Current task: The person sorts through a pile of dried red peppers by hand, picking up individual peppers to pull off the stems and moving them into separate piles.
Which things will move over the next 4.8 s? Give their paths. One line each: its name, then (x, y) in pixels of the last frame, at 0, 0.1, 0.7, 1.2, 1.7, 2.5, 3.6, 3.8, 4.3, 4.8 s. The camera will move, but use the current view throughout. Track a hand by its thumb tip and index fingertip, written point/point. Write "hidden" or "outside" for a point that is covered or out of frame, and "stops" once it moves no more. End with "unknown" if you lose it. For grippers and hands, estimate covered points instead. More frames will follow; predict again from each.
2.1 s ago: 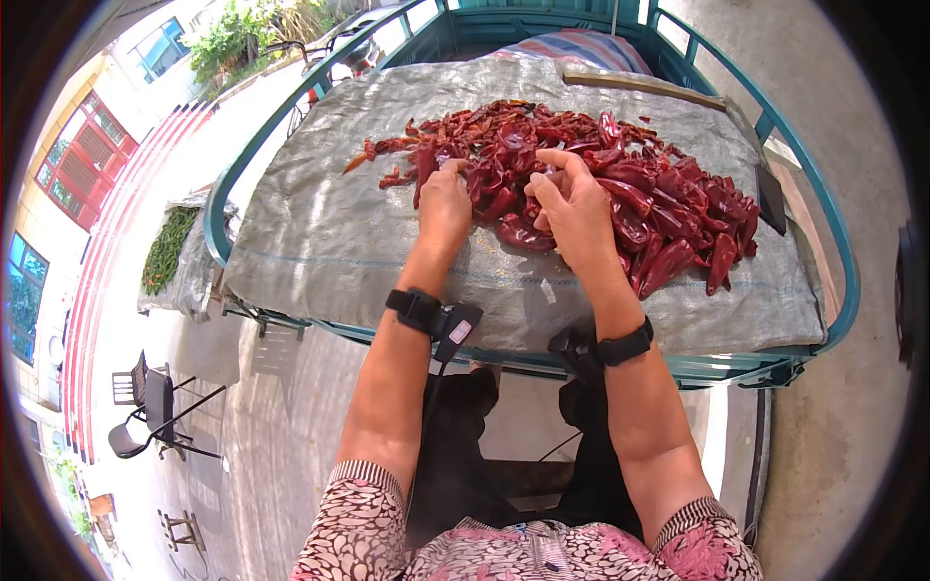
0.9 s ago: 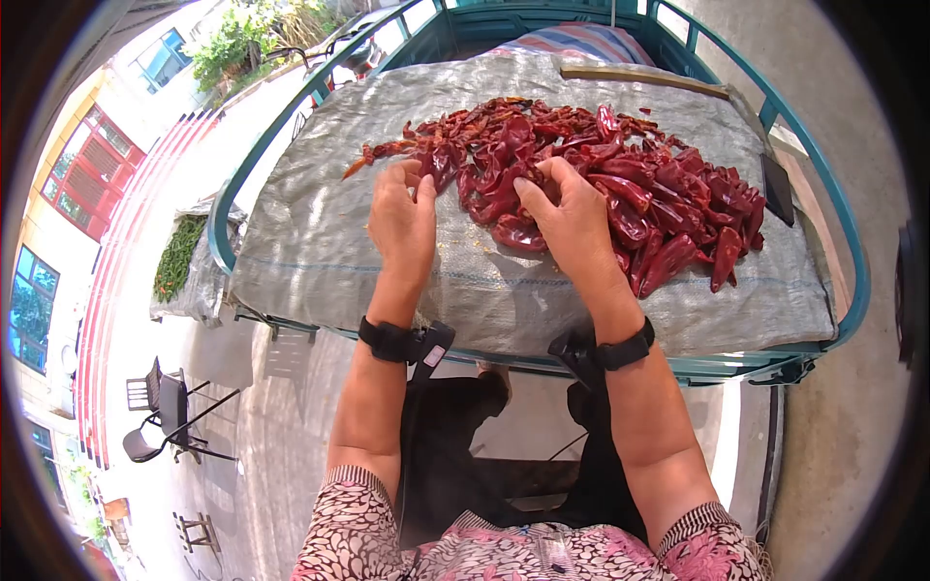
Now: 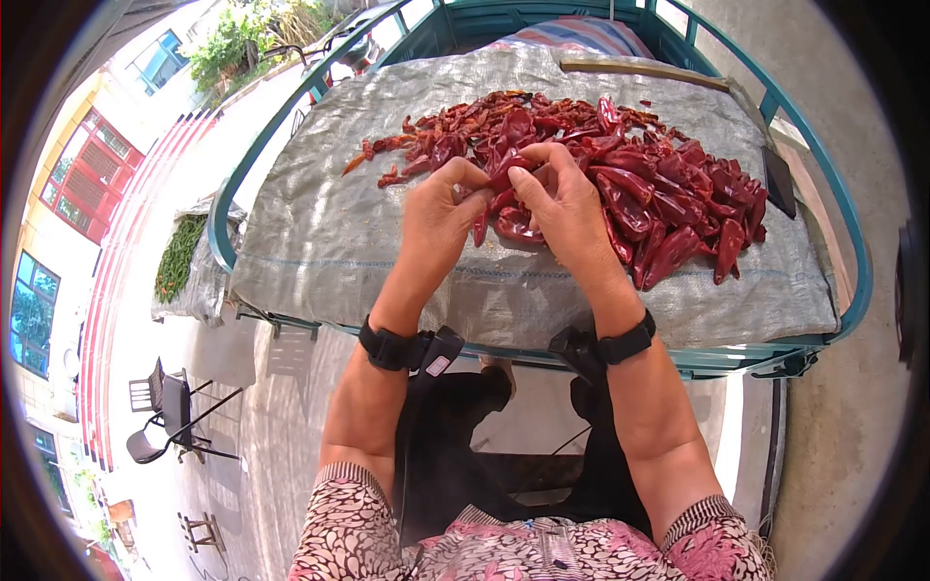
broad dried red pepper: (497, 177) (502, 177) (436, 133) (412, 179) (412, 179) (412, 179) (412, 179) (412, 179) hidden hidden
large dark red pepper: hidden hidden (479, 192) (487, 171) (479, 190) (466, 198) (426, 184) (423, 201) hidden hidden
shiny dark red pepper: hidden hidden hidden hidden hidden hidden hidden hidden (476, 216) (477, 175)
left hand: (495, 196)/(488, 185) (497, 189)/(490, 180) (441, 173)/(444, 157) (471, 204)/(473, 194) (449, 208)/(450, 195) (427, 190)/(393, 174) (443, 203)/(416, 186) (457, 209)/(415, 171) (428, 193)/(401, 178) (455, 182)/(441, 167)
right hand: (515, 174)/(521, 165) (524, 168)/(532, 163) (527, 165)/(532, 148) (546, 159)/(538, 160) (531, 242)/(531, 220) (519, 203)/(513, 181) (524, 173)/(524, 161) (519, 173)/(517, 160) (484, 229)/(476, 208) (503, 202)/(501, 193)

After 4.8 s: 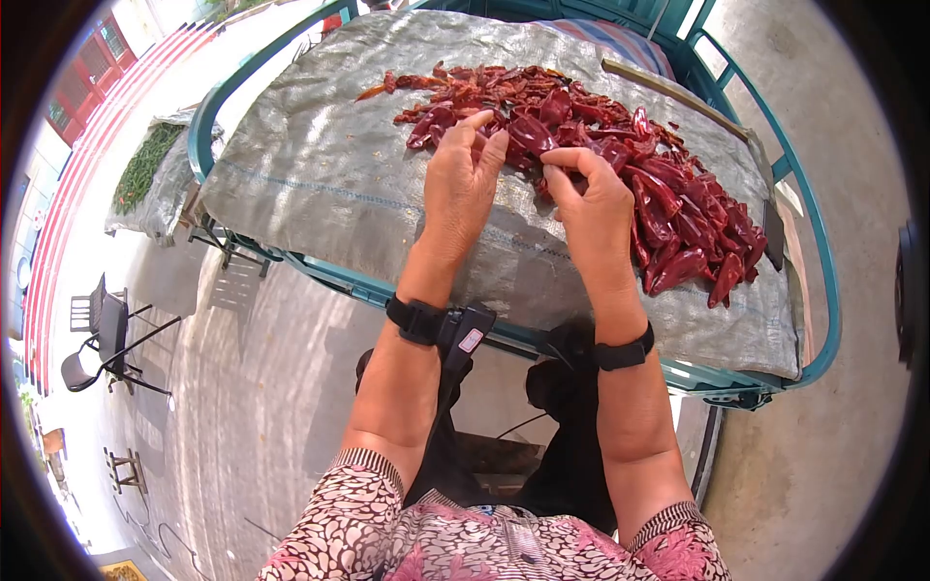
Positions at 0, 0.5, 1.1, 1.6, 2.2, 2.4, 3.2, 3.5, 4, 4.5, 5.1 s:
shiny dark red pepper: (529, 137) (485, 111) hidden hidden hidden hidden hidden hidden hidden hidden hidden
left hand: (505, 136)/(487, 117) (486, 126)/(457, 100) (531, 179)/(538, 132) (518, 176)/(499, 180) (508, 176)/(491, 172) (500, 170)/(488, 159) (530, 179)/(510, 135) (525, 169)/(493, 139) (554, 239)/(558, 211) (539, 189)/(529, 146) (508, 162)/(485, 128)
right hand: (549, 171)/(548, 162) (560, 183)/(566, 153) (549, 170)/(559, 147) (555, 154)/(563, 133) (521, 143)/(532, 136) (525, 138)/(537, 132) (553, 158)/(547, 158) (574, 146)/(584, 113) (574, 149)/(571, 132) (590, 143)/(594, 134) (565, 160)/(552, 132)

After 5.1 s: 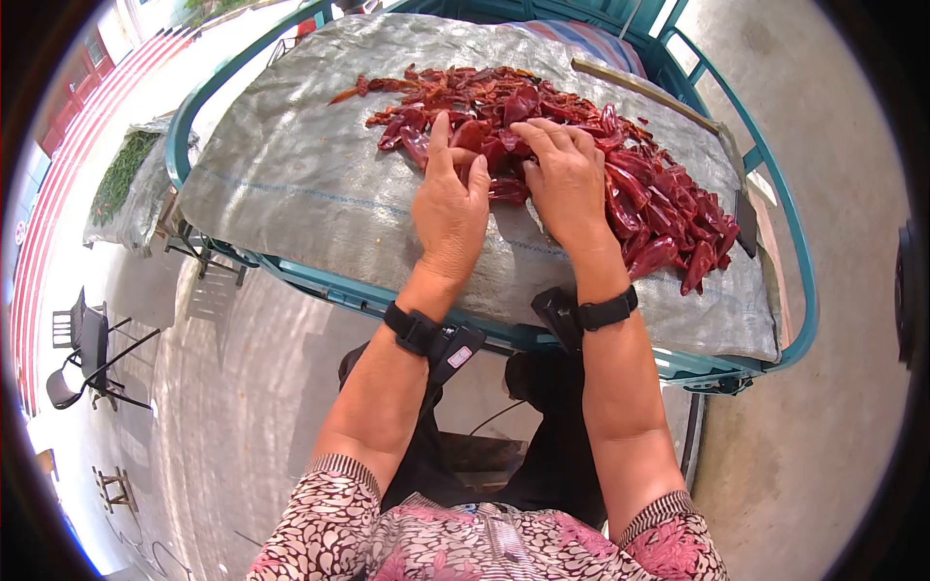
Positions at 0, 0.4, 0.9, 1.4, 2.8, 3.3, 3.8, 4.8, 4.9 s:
tapered dried red pepper: hidden (486, 151) (478, 120) (449, 159) stops
long thin red pepper: hidden hidden hidden hidden hidden (548, 138) (567, 130) stops
left hand: (478, 159)/(455, 128) (484, 172)/(461, 123) (482, 154)/(474, 158) (510, 174)/(486, 156) (518, 152)/(502, 115) (540, 170)/(534, 131) (525, 169)/(531, 134) (532, 163)/(522, 156) (525, 161)/(515, 152)
right hand: (533, 156)/(520, 130) (538, 139)/(545, 129) (580, 145)/(585, 127) (536, 157)/(531, 136) (583, 153)/(588, 144) (606, 156)/(605, 148) (588, 173)/(591, 159) (564, 178)/(561, 170) (569, 172)/(569, 162)

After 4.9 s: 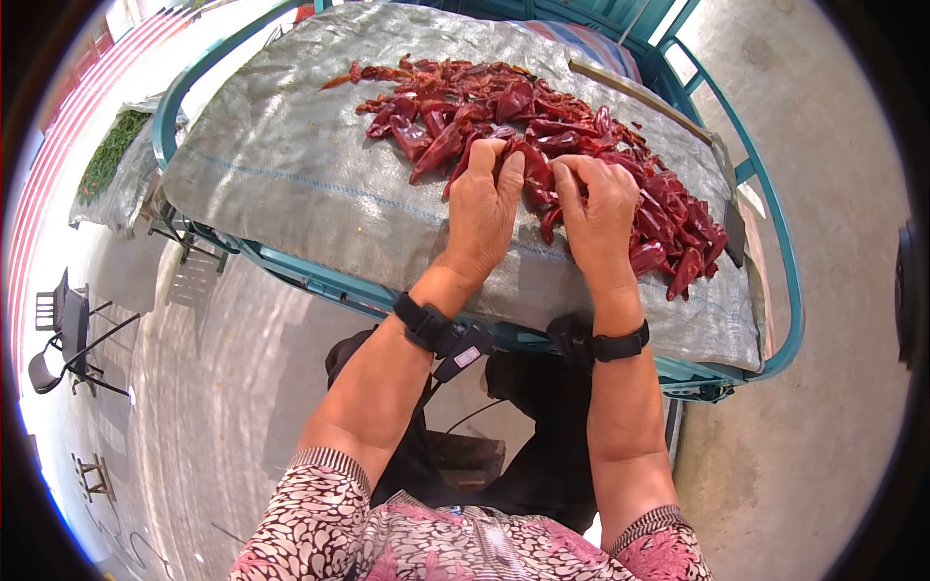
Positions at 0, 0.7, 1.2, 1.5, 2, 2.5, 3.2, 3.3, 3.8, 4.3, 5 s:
long thin red pepper: (559, 128) (559, 128) (587, 91) hidden hidden hidden hidden hidden hidden hidden hidden
flat dark red pepper: hidden hidden hidden hidden hidden hidden hidden (539, 141) (540, 156) (534, 149) (519, 125)
left hand: (517, 155)/(507, 145) (512, 165)/(513, 114) (519, 178)/(523, 129) (525, 169)/(535, 116) (525, 169)/(541, 128) (527, 183)/(563, 131) (540, 186)/(548, 155) (531, 169)/(528, 136) (534, 173)/(518, 148) (531, 173)/(516, 145) (509, 155)/(498, 131)
right hand: (561, 170)/(562, 160) (576, 161)/(573, 142) (599, 127)/(606, 122) (545, 164)/(544, 150) (645, 219)/(660, 202) (630, 228)/(643, 205) (618, 203)/(624, 180) (638, 196)/(643, 173) (578, 136)/(582, 111) (561, 121)/(560, 113) (636, 162)/(630, 167)

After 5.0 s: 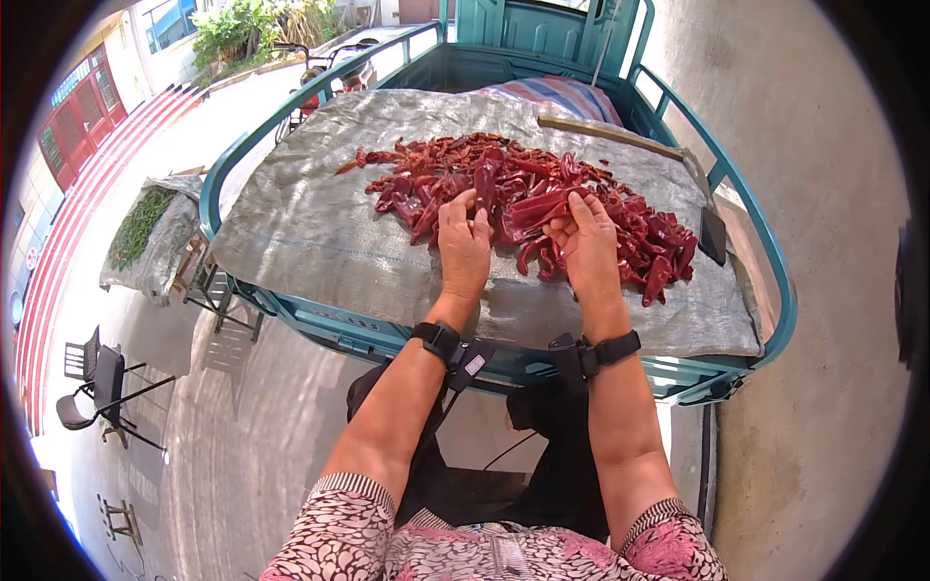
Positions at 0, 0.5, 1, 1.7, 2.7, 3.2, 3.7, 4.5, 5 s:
flat dark red pepper: (485, 186) (508, 201) hidden hidden hidden hidden hidden hidden hidden
bright red dried pepper: (539, 209) (532, 222) (537, 220) (504, 208) hidden hidden hidden hidden hidden
left hand: (481, 211)/(471, 194) (489, 211)/(485, 201) (515, 237)/(528, 208) (502, 231)/(486, 199) (500, 206)/(505, 207) (542, 219)/(540, 195) (514, 203)/(501, 182) (503, 224)/(498, 207) (492, 198)/(494, 198)
right hand: (576, 194)/(573, 199) (558, 210)/(551, 205) (563, 210)/(556, 202) (524, 186)/(509, 169) (524, 221)/(523, 215) (558, 238)/(559, 219) (589, 192)/(591, 178) (555, 164)/(555, 151) (518, 225)/(518, 212)

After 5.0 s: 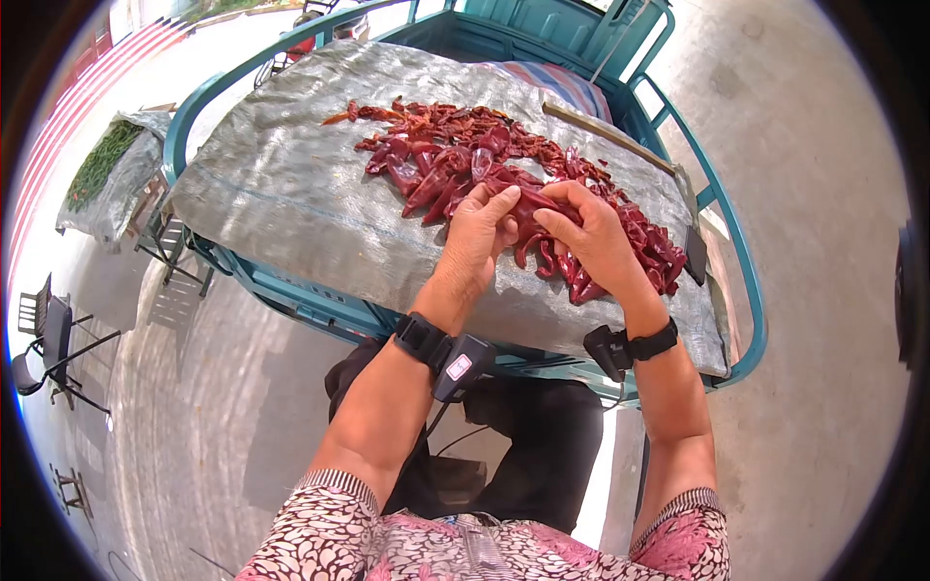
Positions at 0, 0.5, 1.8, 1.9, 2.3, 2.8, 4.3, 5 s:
short dried red pepper: hidden hidden hidden hidden (517, 108) (542, 208) hidden hidden
dark red dried pepper: hidden hidden hidden hidden hidden hidden (614, 281) (607, 226)
left hand: (512, 183)/(512, 183) (493, 184)/(490, 176) (495, 196)/(501, 192) (495, 194)/(502, 190) (494, 188)/(501, 189) (528, 219)/(532, 204) (595, 283)/(607, 249) (590, 244)/(588, 206)
right hand: (538, 219)/(538, 203) (560, 174)/(560, 156) (498, 125)/(504, 119) (478, 130)/(487, 127) (515, 121)/(523, 120) (541, 224)/(550, 207) (656, 265)/(658, 255) (647, 261)/(650, 254)

